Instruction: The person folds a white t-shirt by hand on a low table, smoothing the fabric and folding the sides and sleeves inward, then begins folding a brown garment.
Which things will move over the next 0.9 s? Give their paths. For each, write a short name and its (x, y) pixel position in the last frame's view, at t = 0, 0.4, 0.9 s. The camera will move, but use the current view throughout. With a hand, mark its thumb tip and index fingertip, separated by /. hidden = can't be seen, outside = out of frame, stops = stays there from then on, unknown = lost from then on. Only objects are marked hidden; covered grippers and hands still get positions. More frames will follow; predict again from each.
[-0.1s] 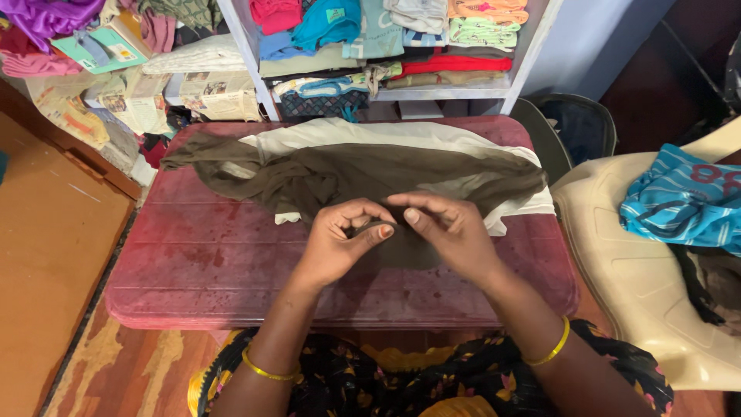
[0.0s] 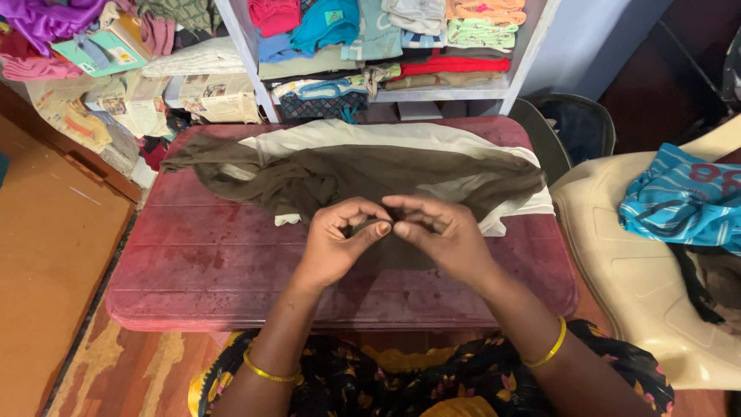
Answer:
right hand: (401, 227)/(390, 202) (394, 228)/(390, 190) (400, 222)/(405, 176)

